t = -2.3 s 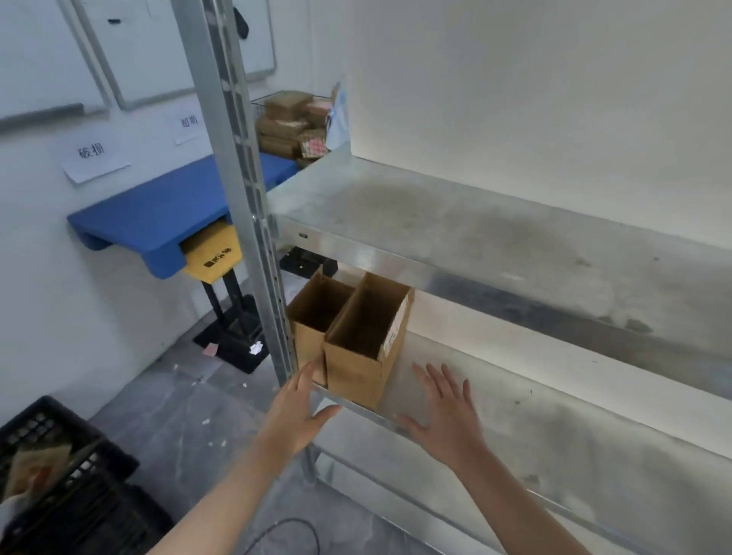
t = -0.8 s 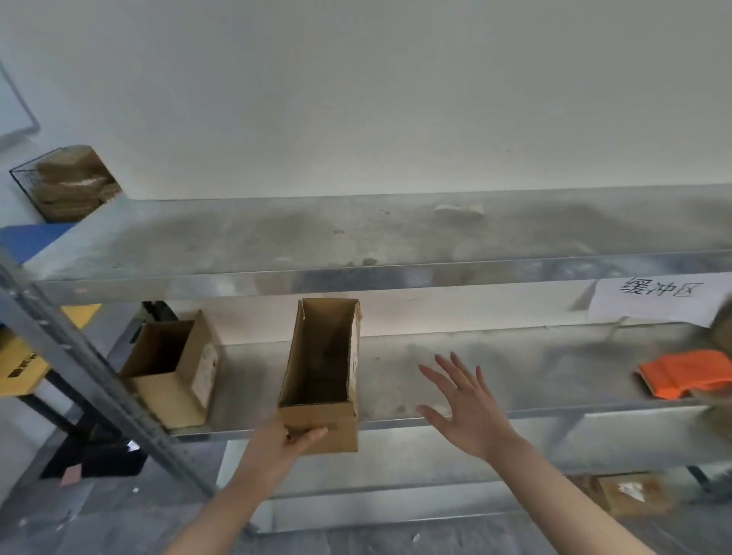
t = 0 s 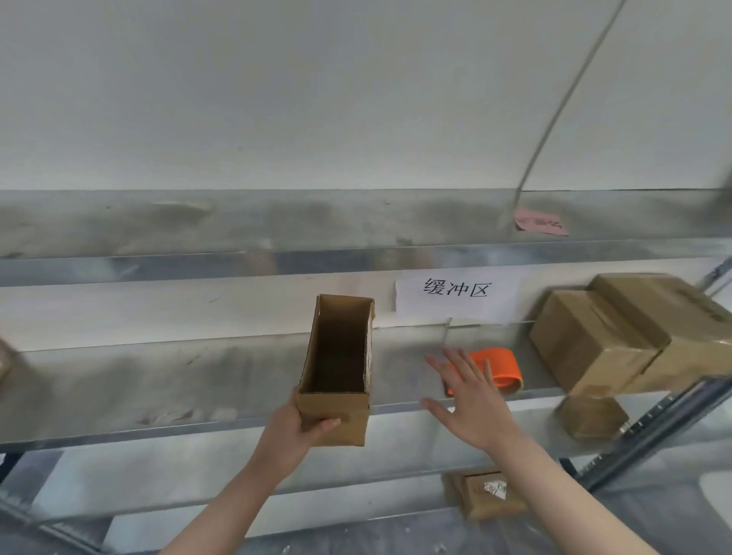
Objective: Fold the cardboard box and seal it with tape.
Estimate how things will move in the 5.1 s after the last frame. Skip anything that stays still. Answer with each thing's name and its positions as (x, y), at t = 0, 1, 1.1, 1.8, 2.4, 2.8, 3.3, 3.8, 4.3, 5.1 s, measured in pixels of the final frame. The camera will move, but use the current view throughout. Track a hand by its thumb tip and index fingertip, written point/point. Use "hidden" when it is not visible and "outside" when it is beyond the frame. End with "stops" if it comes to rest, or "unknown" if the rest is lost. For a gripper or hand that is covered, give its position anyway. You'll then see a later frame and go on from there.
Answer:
small cardboard box with white labels: (337, 371) (417, 346) (417, 346) (420, 359) (404, 350) (405, 349) (407, 339) (407, 346) stops
left hand: (344, 415)/(325, 381) (407, 385)/(366, 340) (376, 364)/(341, 318) (404, 359)/(364, 323) (369, 339)/(353, 321) (361, 324)/(361, 315) (377, 314)/(364, 299) (388, 352)/(367, 332) (377, 347)/(349, 315) (386, 363)/(376, 332)
right hand: (425, 395)/(428, 355) (467, 366)/(469, 321) (469, 366)/(472, 324) (462, 382)/(470, 337) (446, 360)/(447, 314) (436, 346)/(441, 307) (442, 344)/(437, 317) (434, 355)/(430, 320) (426, 353)/(432, 324) (494, 377)/(490, 342)

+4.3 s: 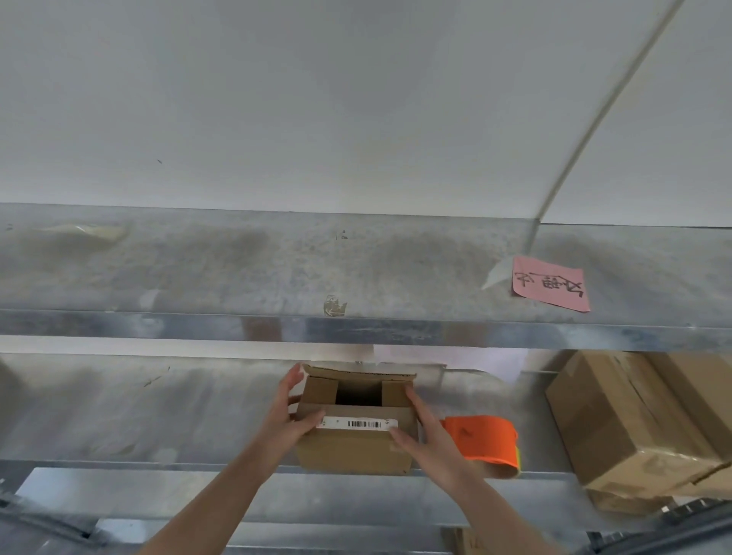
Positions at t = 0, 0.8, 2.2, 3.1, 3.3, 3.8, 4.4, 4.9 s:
small cardboard box with white labels: (357, 421) (357, 421) (362, 424) (380, 432) stops
orange tape dispenser: (478, 444) (477, 441) (537, 469) (344, 405) (328, 409) (366, 399) (443, 398) (442, 392)
left hand: (328, 410)/(303, 363) (333, 436)/(333, 388) (333, 438)/(336, 389) (315, 403)/(327, 406) (279, 388)/(319, 405) (300, 384)/(304, 401) (300, 380)/(298, 392) (307, 378)/(308, 389)
right hand: (385, 429)/(405, 384) (476, 469)/(483, 410) (556, 508)/(532, 439) (385, 425)/(374, 356) (369, 427)/(361, 359) (403, 430)/(393, 364) (467, 434)/(455, 374) (458, 433)/(457, 375)

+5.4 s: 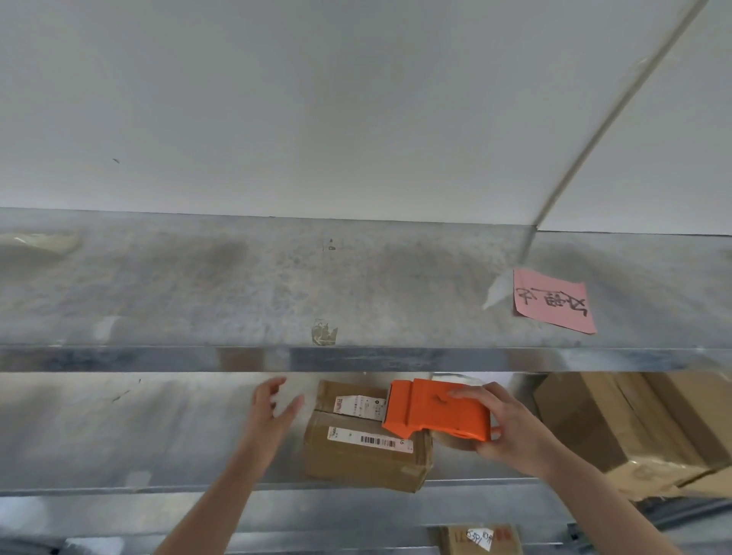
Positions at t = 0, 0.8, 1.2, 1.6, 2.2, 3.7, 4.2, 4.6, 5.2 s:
small cardboard box with white labels: (366, 437) (360, 434) (358, 433) (358, 434) (361, 429) (382, 436) (377, 432) (382, 436) (378, 448)
orange tape dispenser: (438, 411) (533, 425) (479, 430) (473, 430) (477, 433) (478, 438) (501, 454) (505, 460) (432, 421)
left hand: (303, 399)/(287, 383) (342, 435)/(338, 382) (347, 438)/(342, 385) (344, 438)/(337, 386) (343, 468)/(345, 380) (380, 485)/(382, 419) (390, 483)/(378, 418) (397, 478)/(379, 417) (383, 420)/(379, 422)
right hand: (460, 452)/(453, 385) (574, 459)/(541, 402) (498, 453)/(475, 407) (498, 450)/(473, 410) (483, 469)/(478, 413) (489, 473)/(478, 423) (521, 491)/(507, 440) (533, 496)/(506, 440) (469, 460)/(454, 400)

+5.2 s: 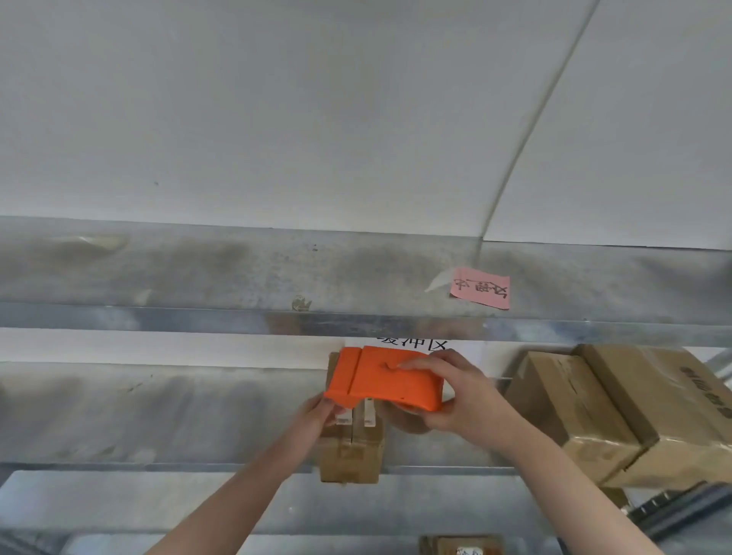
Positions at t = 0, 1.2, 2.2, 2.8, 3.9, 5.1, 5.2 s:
small cardboard box with white labels: (352, 429) (352, 429) (356, 408) (358, 407) (356, 406) (335, 416) (334, 415)
orange tape dispenser: (385, 381) (421, 423) (426, 438) (432, 437) (434, 430) stops
left hand: (350, 386)/(351, 397) (301, 428)/(293, 441) (342, 442)/(346, 403) (349, 447)/(347, 404) (352, 434)/(359, 411) (330, 403)/(327, 355) (320, 404)/(326, 354)
right hand: (416, 414)/(401, 362) (459, 459)/(434, 411) (460, 477)/(440, 429) (465, 471)/(435, 425) (440, 461)/(431, 417) (361, 440)/(374, 397) (340, 451)/(357, 405)

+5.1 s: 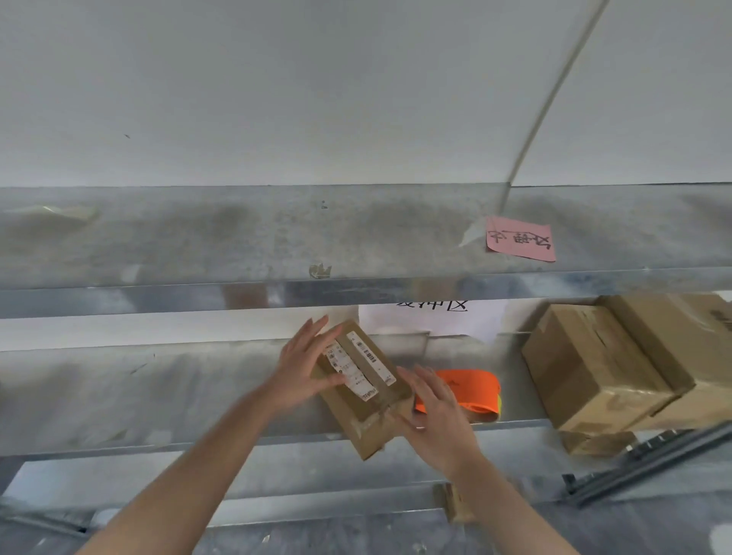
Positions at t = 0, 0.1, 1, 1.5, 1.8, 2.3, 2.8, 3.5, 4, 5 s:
orange tape dispenser: (463, 394) (463, 394) (463, 394) (463, 394) (463, 394) (483, 393) (503, 399) (365, 378) (374, 370) (487, 393)
left hand: (352, 374)/(344, 324) (341, 374)/(341, 322) (324, 420)/(331, 365) (350, 421)/(345, 385) (357, 413)/(356, 374) (361, 423)/(357, 377) (375, 418)/(361, 377) (358, 380)/(373, 395) (349, 387)/(358, 393) (333, 408)/(337, 420)
right hand: (389, 410)/(399, 364) (369, 423)/(382, 374) (345, 416)/(371, 370) (387, 416)/(377, 381) (450, 407)/(456, 357) (487, 421)/(483, 385) (518, 432)/(502, 385) (407, 406)/(400, 351) (410, 404)/(407, 349) (523, 425)/(499, 377)

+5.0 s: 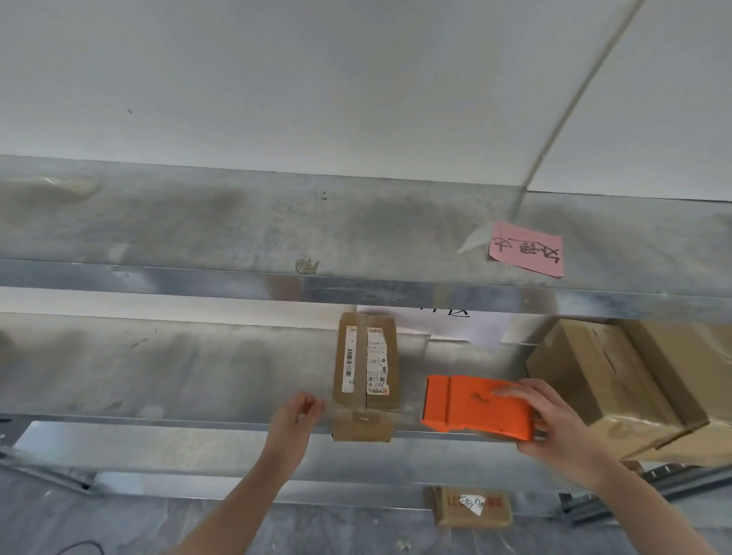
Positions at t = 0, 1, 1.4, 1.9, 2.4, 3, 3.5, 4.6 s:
small cardboard box with white labels: (366, 377) (387, 373) (386, 372) (385, 372) (389, 372) (387, 372) (386, 373) (401, 407)
orange tape dispenser: (478, 406) (503, 399) (474, 398) stops
left hand: (321, 404)/(323, 416) (388, 415)/(391, 365) (385, 417)/(389, 365) (388, 420)/(387, 366) (398, 400)/(388, 372) (363, 412)/(378, 379) (365, 407)/(376, 382) (404, 455)/(389, 385)
right hand: (514, 443)/(494, 391) (536, 430)/(510, 383) (502, 423)/(481, 382) (489, 426)/(470, 396) (420, 406)/(412, 372) (419, 416)/(403, 383) (410, 410)/(402, 385) (506, 453)/(506, 404)

